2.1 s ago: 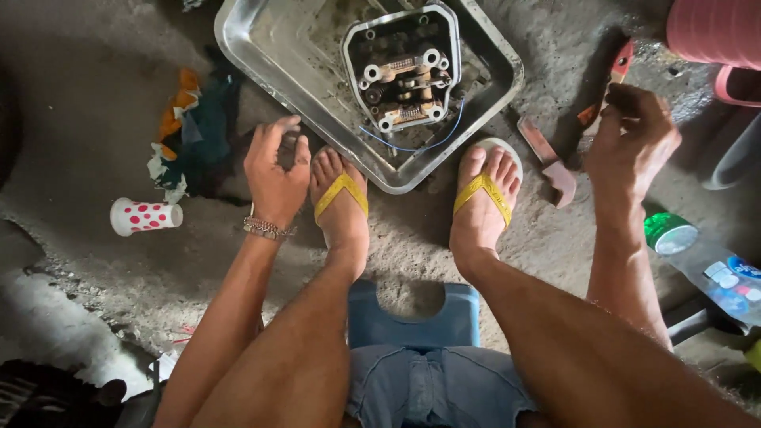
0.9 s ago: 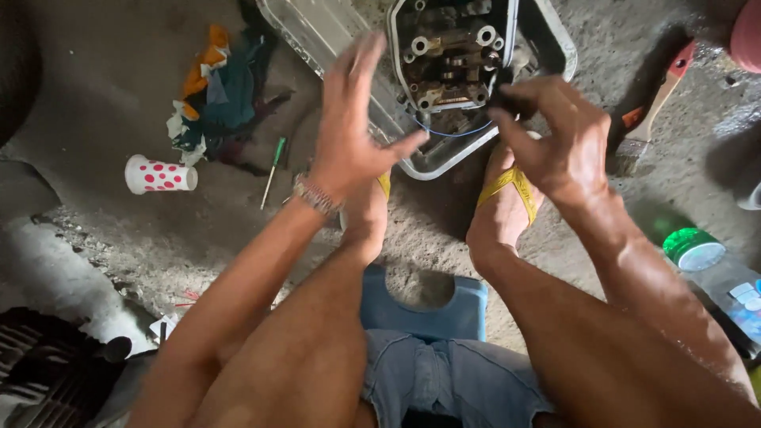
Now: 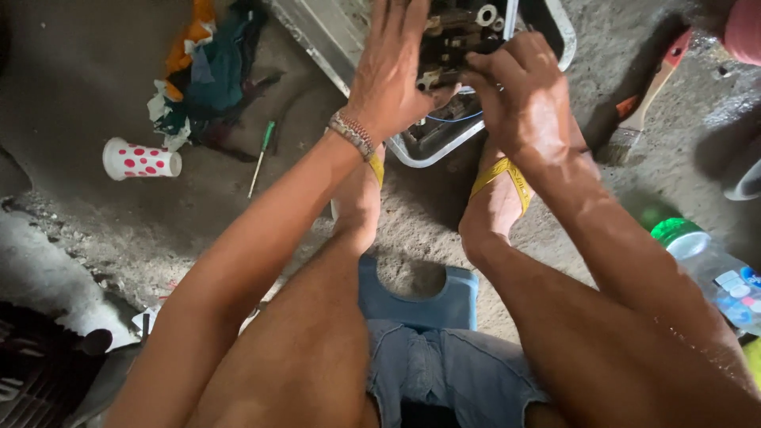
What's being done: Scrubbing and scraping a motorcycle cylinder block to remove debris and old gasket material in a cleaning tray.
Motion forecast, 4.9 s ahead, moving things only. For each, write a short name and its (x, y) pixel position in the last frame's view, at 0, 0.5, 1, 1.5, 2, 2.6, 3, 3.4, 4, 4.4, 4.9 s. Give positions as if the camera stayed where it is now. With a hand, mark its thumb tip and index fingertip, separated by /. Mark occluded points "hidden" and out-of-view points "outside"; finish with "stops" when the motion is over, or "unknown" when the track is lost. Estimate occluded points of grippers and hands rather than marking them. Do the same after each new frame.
knife with reddish-brown handle: (586, 144) (586, 144) (586, 144) (586, 144) (558, 118) (520, 141) (464, 134) stops
small dark abrasive pad: (466, 67) (487, 44) (527, 57) (410, 133) (400, 126) (407, 125) (418, 137) stops
left hand: (464, 84)/outside (471, 79)/outside (461, 84)/outside (442, 144)/(444, 134) (423, 138)/(424, 131) (435, 135)/(432, 127) (445, 152)/(439, 143) stops
right hand: (465, 63)/(479, 62) (492, 58)/(496, 53) (513, 69)/(528, 36) (545, 112)/(540, 94) (550, 114)/(577, 113) (524, 117)/(557, 83) (473, 107)/(496, 77) (468, 102)/(490, 71) stops

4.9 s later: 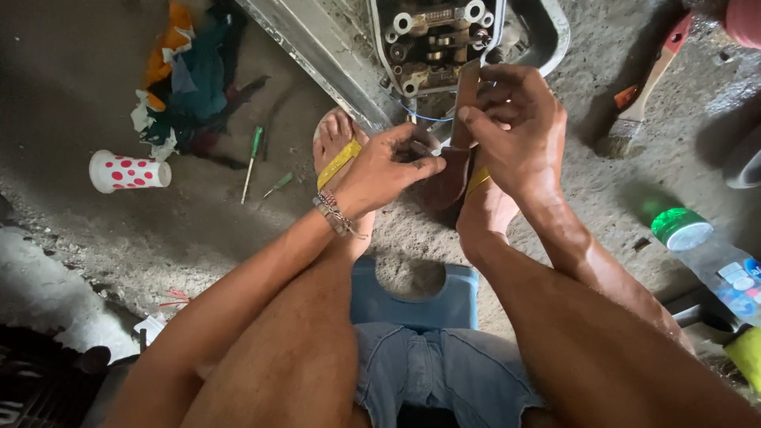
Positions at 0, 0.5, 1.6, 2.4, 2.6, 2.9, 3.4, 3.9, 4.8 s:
knife with reddish-brown handle: (459, 140) (519, 101) (506, 76) (506, 76) (506, 75) (506, 75) (502, 73) (494, 71) (517, 136)
right hand: (468, 109)/(485, 76) (515, 97)/(504, 70) (472, 66)/(487, 57) (468, 64)/(487, 54) (472, 60)/(486, 53) (473, 62)/(485, 55) (470, 60)/(484, 52) (472, 61)/(482, 53) (504, 93)/(509, 57)

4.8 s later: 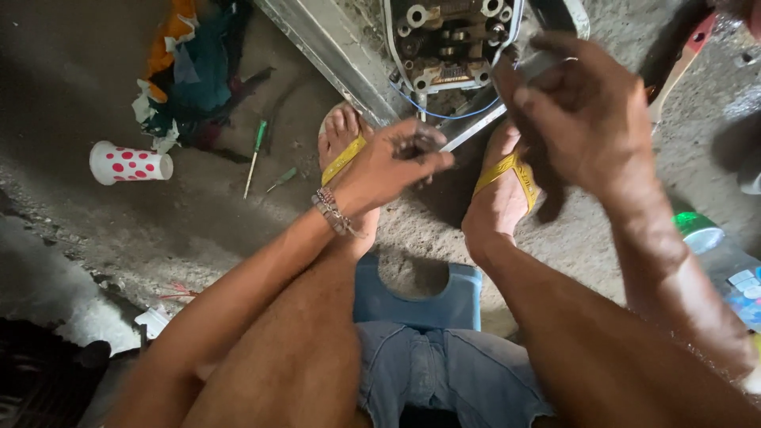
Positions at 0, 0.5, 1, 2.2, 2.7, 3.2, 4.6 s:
knife with reddish-brown handle: (531, 137) (482, 159) (549, 177) (622, 95) (591, 73) (582, 76) (643, 49)
small dark abrasive pad: (417, 145) (449, 184) (491, 212) (434, 114) (413, 115) (413, 117) (417, 93)
left hand: (451, 161)/(447, 149) (494, 209)/(496, 200) (363, 129)/(360, 122) (466, 124)/(466, 125) (447, 108)/(436, 128) (448, 113)/(441, 124) (422, 118)/(438, 82)
right hand: (520, 91)/(527, 53) (500, 118)/(531, 70) (507, 115)/(518, 88) (514, 93)/(520, 93) (501, 74)/(502, 74) (495, 75)/(500, 78) (596, 117)/(599, 114)

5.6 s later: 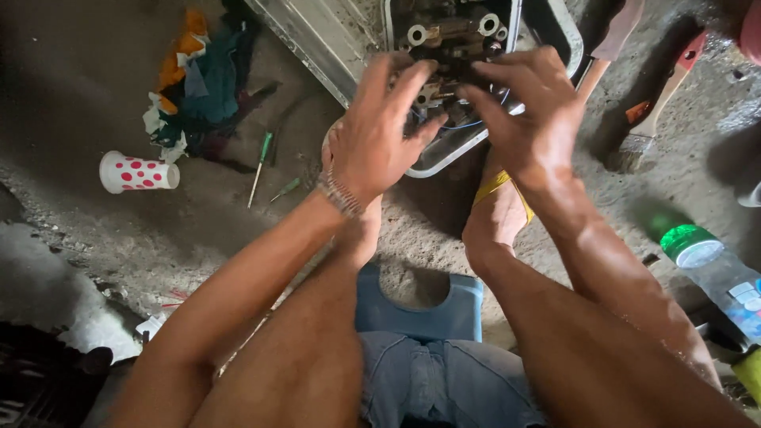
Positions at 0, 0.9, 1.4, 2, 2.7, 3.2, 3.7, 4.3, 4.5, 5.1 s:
small dark abrasive pad: (458, 71) (473, 85) (476, 78) (489, 80) (480, 19) hidden hidden hidden (482, 20) (491, 42)
left hand: (446, 110)/(427, 68) (440, 93)/(426, 92) (437, 97)/(426, 97) (437, 93)/(422, 98) (442, 46)/(425, 22) (446, 45)/(429, 19) (442, 44)/(426, 22) (446, 49)/(424, 18) stops
right hand: (459, 90)/(484, 66) (481, 91)/(490, 85) (484, 84)/(497, 87) (481, 72)/(493, 76) (484, 28)/(488, 14) outside/(563, 22) (478, 19)/(485, 15) (507, 30)/(504, 8) (477, 33)/(484, 13) (497, 39)/(486, 33)

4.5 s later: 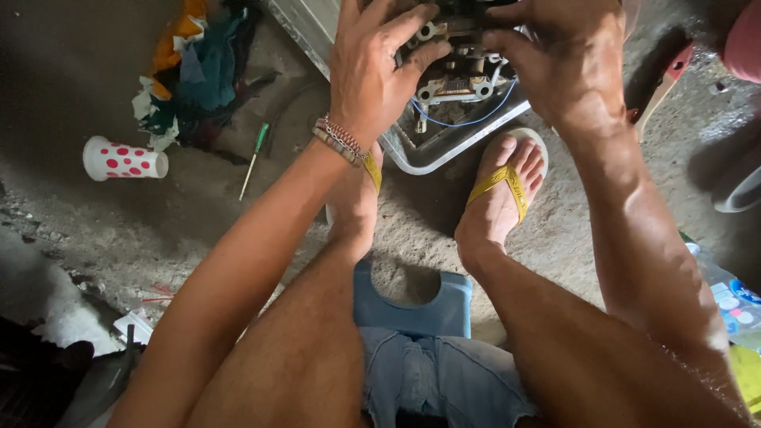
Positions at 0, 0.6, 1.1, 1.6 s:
small dark abrasive pad: (487, 19) (496, 41) (482, 25) (463, 30)
right hand: (482, 32)/(490, 13) (502, 38)/(492, 32) (482, 33)/(497, 15) (484, 20)/(483, 20)

